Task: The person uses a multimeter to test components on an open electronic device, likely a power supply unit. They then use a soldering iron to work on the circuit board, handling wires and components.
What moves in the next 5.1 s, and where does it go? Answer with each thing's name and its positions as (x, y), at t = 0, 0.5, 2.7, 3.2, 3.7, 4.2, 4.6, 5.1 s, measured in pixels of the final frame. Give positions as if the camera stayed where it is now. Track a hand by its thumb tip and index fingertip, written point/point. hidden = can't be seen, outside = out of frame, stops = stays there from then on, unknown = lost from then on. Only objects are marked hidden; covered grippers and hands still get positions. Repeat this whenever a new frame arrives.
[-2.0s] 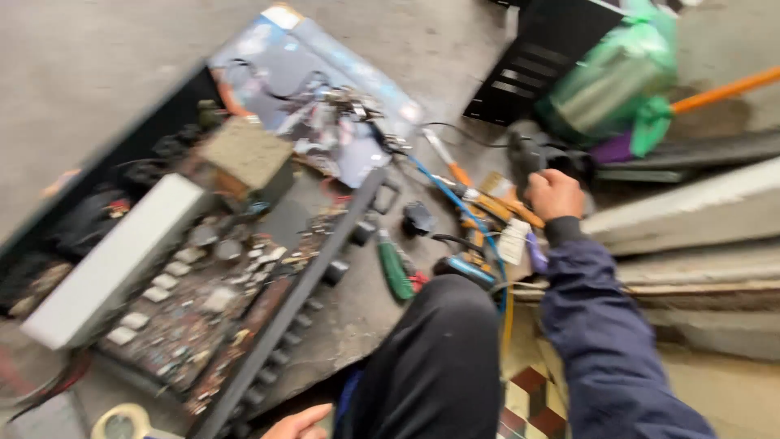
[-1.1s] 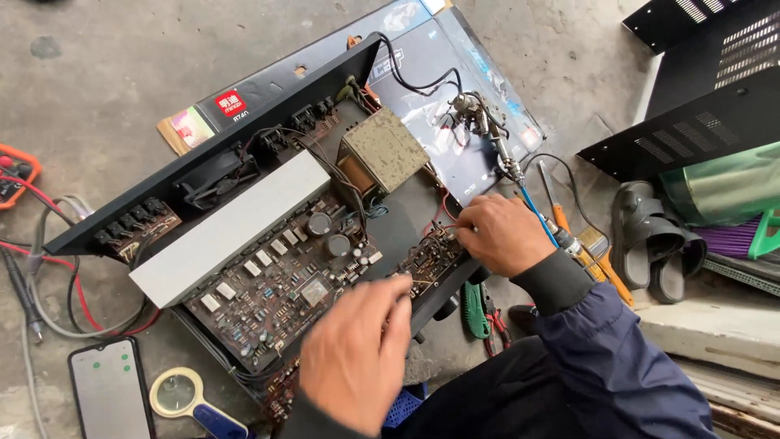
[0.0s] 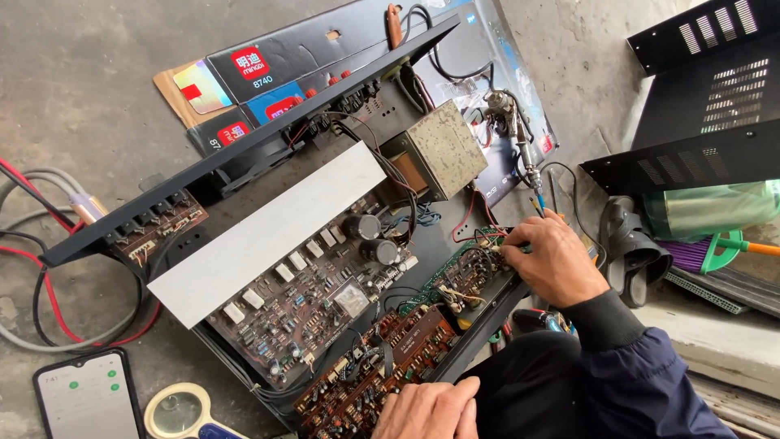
thin wire with small white connector: (497, 248) (494, 247) (523, 240) (544, 244) (549, 246) (555, 249) (555, 251) (537, 234)
left hand: (467, 397)/(477, 383) (456, 402)/(476, 381) (437, 387)/(448, 393) (495, 352)/(502, 327) (536, 255)/(531, 240) (543, 256)/(547, 238) (547, 260)/(549, 241) (530, 228)/(518, 235)
right hand: (504, 249)/(506, 256) (495, 253)/(503, 251) (530, 248)/(520, 242) (552, 253)/(541, 248) (560, 253)/(555, 241) (561, 254)/(559, 243) (559, 254)/(556, 243) (548, 242)/(553, 229)

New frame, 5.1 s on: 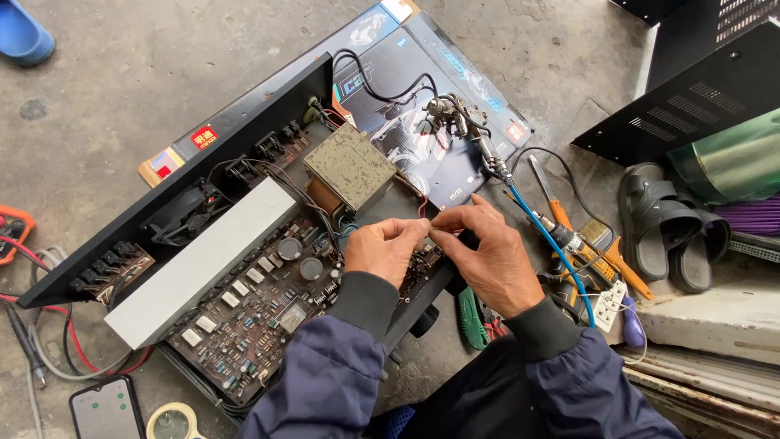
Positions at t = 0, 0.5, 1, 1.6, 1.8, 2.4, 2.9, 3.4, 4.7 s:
thin wire with small white connector: (430, 228) (429, 227) (424, 237) (422, 245) (420, 246) (423, 241) (424, 247) (424, 248) (428, 242)
left hand: (428, 223)/(427, 232) (427, 228)/(424, 237) (366, 364)/(377, 345) (384, 377)/(394, 381) (382, 375)/(392, 379) (348, 318)/(356, 302) (390, 247)/(401, 242) (397, 251)/(413, 248) (402, 246)/(421, 250)
right hand: (430, 233)/(432, 220) (428, 228)/(429, 222) (429, 238)/(432, 246) (422, 247)/(433, 250) (420, 248)/(432, 250) (424, 244)/(430, 244) (430, 250)/(435, 254) stops

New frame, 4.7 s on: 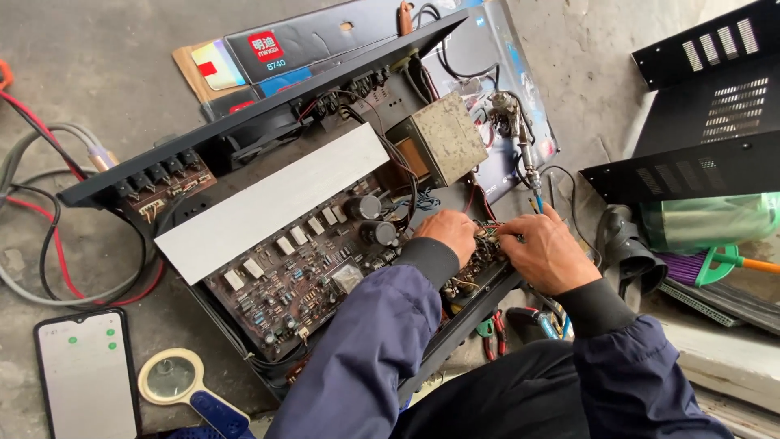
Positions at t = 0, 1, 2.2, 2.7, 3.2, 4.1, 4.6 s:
left hand: (468, 227)/(475, 234) (478, 220)/(479, 228) (479, 235)/(474, 238) (487, 240)/(473, 239) (485, 234)/(469, 234) (434, 266)/(422, 268) (443, 273)/(426, 267)
right hand: (499, 238)/(494, 241) (497, 240)/(498, 238) (492, 232)/(488, 234) (491, 232)/(484, 230) (495, 227)/(488, 231) (536, 294)/(523, 288) (452, 258)/(442, 261)

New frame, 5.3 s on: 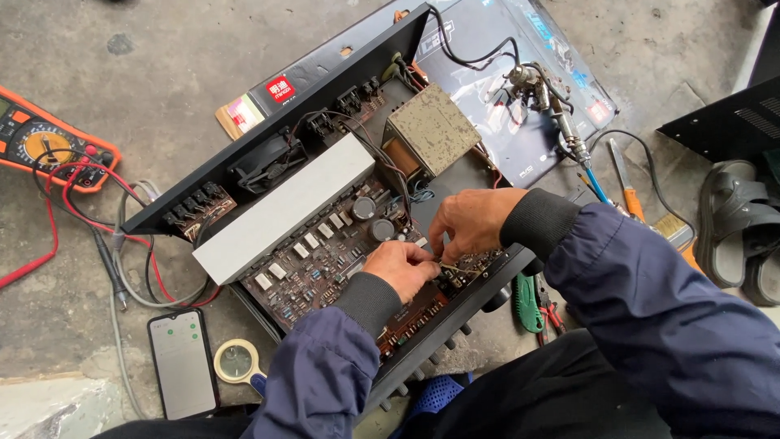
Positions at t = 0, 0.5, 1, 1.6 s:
left hand: (436, 271)/(434, 266) (436, 268)/(438, 269) (433, 268)/(439, 272) (410, 232)/(418, 232)
right hand: (443, 261)/(436, 259) (443, 255)/(445, 256) (447, 259)/(451, 259) (591, 225)/(577, 216)

